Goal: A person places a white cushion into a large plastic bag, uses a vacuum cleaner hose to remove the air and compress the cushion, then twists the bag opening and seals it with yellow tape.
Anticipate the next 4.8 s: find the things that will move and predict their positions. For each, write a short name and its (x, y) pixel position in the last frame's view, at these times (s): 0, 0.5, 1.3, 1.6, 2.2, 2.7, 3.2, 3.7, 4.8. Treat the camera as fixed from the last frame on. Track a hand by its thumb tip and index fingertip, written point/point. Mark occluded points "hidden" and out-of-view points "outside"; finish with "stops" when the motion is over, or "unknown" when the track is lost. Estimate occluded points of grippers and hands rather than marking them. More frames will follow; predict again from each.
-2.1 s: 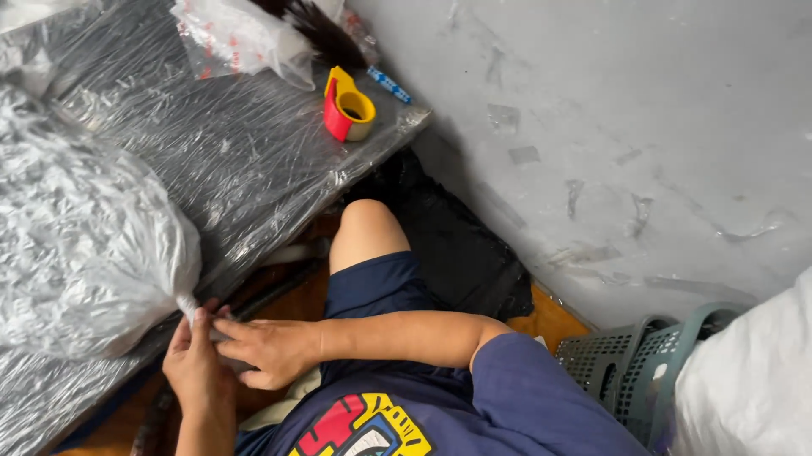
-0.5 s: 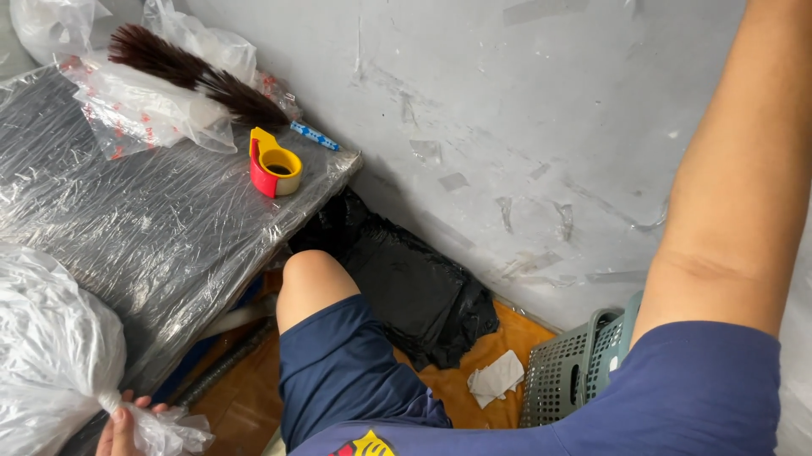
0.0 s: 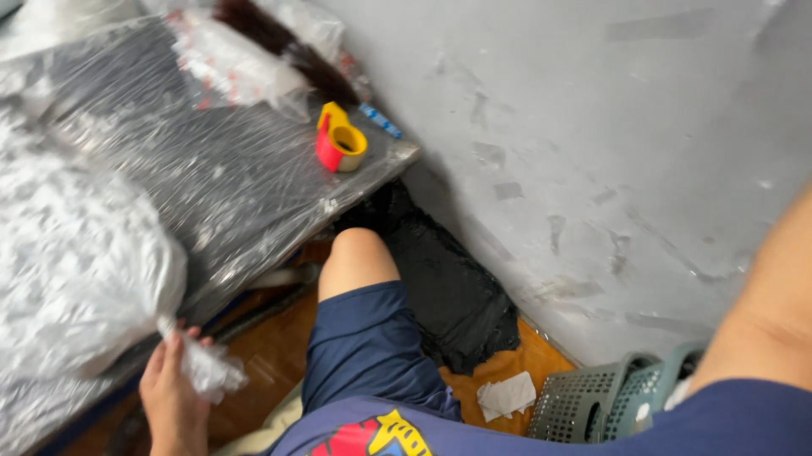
white cushion in clear plastic bag: (66, 253) (59, 263) (95, 265) (87, 273) (77, 278) (81, 280) (86, 276) (87, 279) (118, 267)
strip of clear tape: hidden hidden (203, 336) (206, 340) (200, 339) (204, 341) (198, 343) (213, 329) (248, 317)
left hand: (173, 340)/(177, 326) (182, 319)/(199, 308) (187, 341)/(213, 325) (173, 338)/(220, 331) (136, 369)/(211, 334) (144, 361)/(205, 334) (176, 339)/(210, 339) (169, 341)/(207, 331) (189, 342)/(225, 335)

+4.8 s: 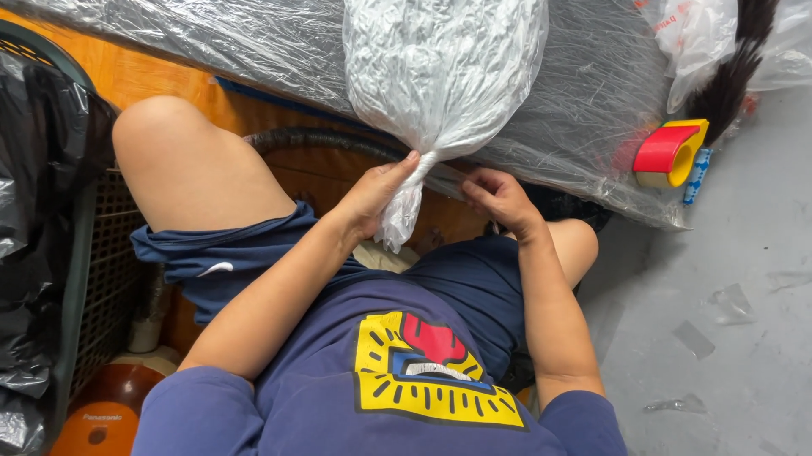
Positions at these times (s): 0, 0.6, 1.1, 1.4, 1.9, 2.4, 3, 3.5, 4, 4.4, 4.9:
white cushion in clear plastic bag: (444, 43) (441, 45) (442, 40) (444, 39) (441, 42) (441, 40) (444, 46) (440, 51) (439, 53) (442, 54) (443, 62)
strip of clear tape: (447, 181) (461, 185) (495, 159) (458, 183) (466, 168) (455, 182) (460, 198) (443, 188) (437, 190) (442, 186) (450, 189)
left hand: (417, 156)/(417, 171) (411, 160)/(421, 176) (436, 192)/(432, 189) (403, 170)/(433, 182) (381, 141)/(430, 187) (397, 142)/(432, 185) (420, 168)/(435, 176) (419, 168)/(428, 183) (423, 165)/(434, 182) (421, 169)/(428, 185) (422, 169)/(425, 198)
right hand: (466, 186)/(464, 191) (502, 195)/(497, 194) (525, 172)/(529, 166) (497, 195)/(484, 187) (509, 176)/(499, 170) (490, 188)/(483, 189) (488, 208)/(483, 192) (479, 192)/(461, 175) (464, 186)/(444, 182) (461, 186)/(460, 186) (465, 190)/(467, 184)

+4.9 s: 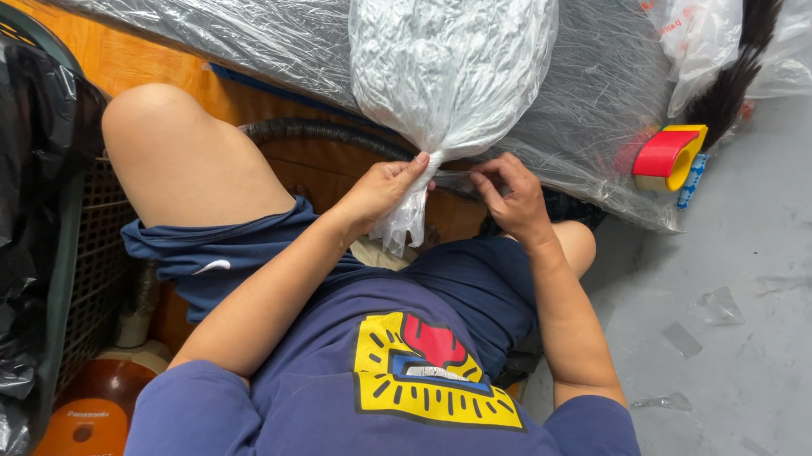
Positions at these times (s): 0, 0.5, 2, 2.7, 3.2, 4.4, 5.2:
white cushion in clear plastic bag: (453, 42) (453, 33) outside (465, 33) (465, 31) (459, 26) (459, 27)
strip of clear tape: (453, 176) hidden (455, 152) (475, 224) (487, 211) (441, 211) (388, 159)
left hand: (426, 154)/(427, 184) (422, 155)/(432, 187) (428, 169)/(444, 173) (443, 167)/(436, 174) (449, 172)/(439, 178) (432, 159)/(435, 184) (442, 176)/(439, 171)
right hand: (469, 178)/(472, 172) (415, 165)/(418, 155) (469, 151)/(465, 147) (478, 208)/(468, 205) (533, 190)/(511, 175) (384, 159)/(369, 152) (429, 181)/(457, 144)

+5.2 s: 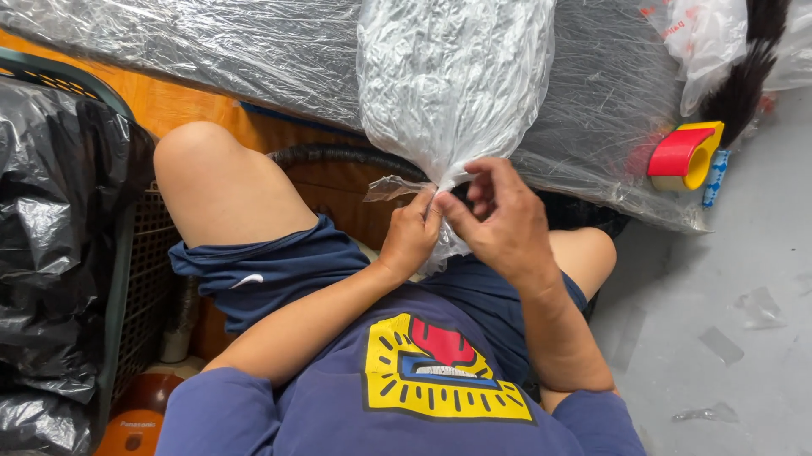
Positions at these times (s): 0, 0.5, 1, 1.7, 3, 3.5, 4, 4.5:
strip of clear tape: (396, 187) (443, 204) (479, 202) (474, 209) (472, 205) (473, 205) (475, 208) (480, 213)
left hand: (448, 198)/(445, 194) (443, 213)/(442, 196) (448, 204)/(447, 202) (474, 205)/(451, 209) (467, 209)/(463, 207) stops
right hand: (434, 205)/(458, 170) (440, 207)/(446, 197) (508, 215)/(515, 191) (497, 217)/(491, 213) (499, 213)/(494, 215) (499, 217)/(498, 216) (501, 219)/(499, 216) (531, 218)/(535, 218)

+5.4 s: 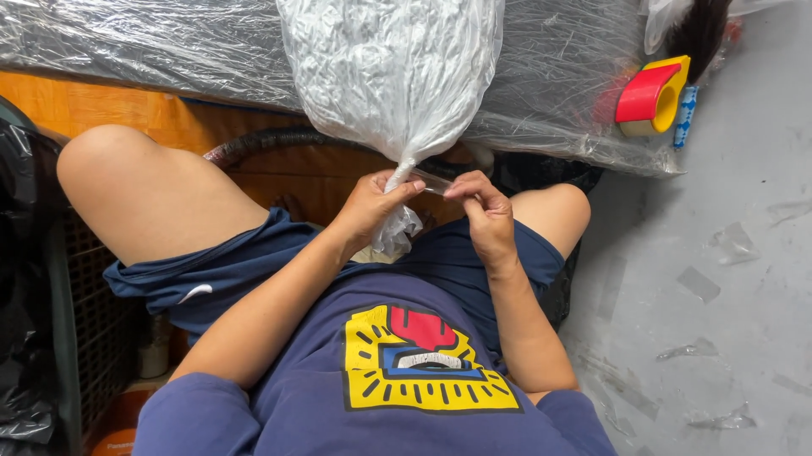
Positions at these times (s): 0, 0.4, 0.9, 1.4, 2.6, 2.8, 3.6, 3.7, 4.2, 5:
white cushion in clear plastic bag: (391, 38) (392, 39) (394, 40) (392, 38) outside outside outside outside outside outside
left hand: (427, 187)/(421, 187) (427, 188)/(423, 185) (430, 188)/(425, 185) (427, 180)/(412, 194) (397, 151)/(418, 181) (389, 151)/(416, 174) (417, 162)/(403, 180) (416, 165)/(392, 179) (423, 148)/(395, 140) (406, 74)/(438, 36)
right hand: (457, 189)/(450, 189) (456, 187)/(443, 176) (438, 188)/(431, 193) (444, 177)/(452, 204) (395, 148)/(393, 156) (379, 136)/(368, 135) (439, 167)/(441, 139) (426, 168)/(424, 130) (423, 145)/(430, 123) (433, 109)/(455, 99)

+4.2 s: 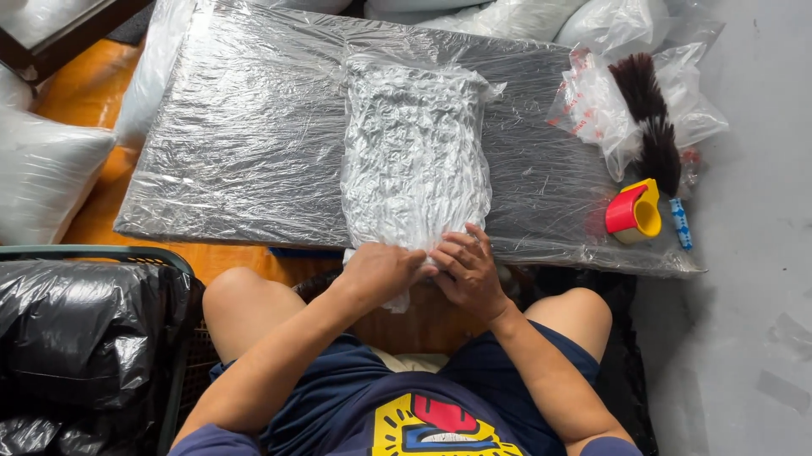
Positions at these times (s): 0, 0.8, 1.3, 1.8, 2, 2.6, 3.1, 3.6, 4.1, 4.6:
white cushion in clear plastic bag: (416, 158) (413, 155) (411, 138) (408, 124) (408, 123) (410, 118) (407, 122) (405, 109) (406, 109) (406, 123)
left hand: (426, 268)/(407, 267) (406, 224)/(419, 201) (410, 217)/(420, 181) (415, 204)/(410, 178) (420, 195)/(411, 158) (412, 213)/(412, 142) (408, 206)/(402, 162) (415, 185)/(398, 149) (416, 176)/(408, 113) (405, 194)/(405, 138)
right hand: (427, 266)/(427, 250) (423, 239)/(436, 231) (419, 226)/(418, 192) (418, 211)/(413, 152) (418, 207)/(413, 154) (430, 191)/(422, 153) (421, 184)/(428, 140) (422, 190)/(425, 116) (427, 174)/(421, 120) (419, 193)/(421, 132)

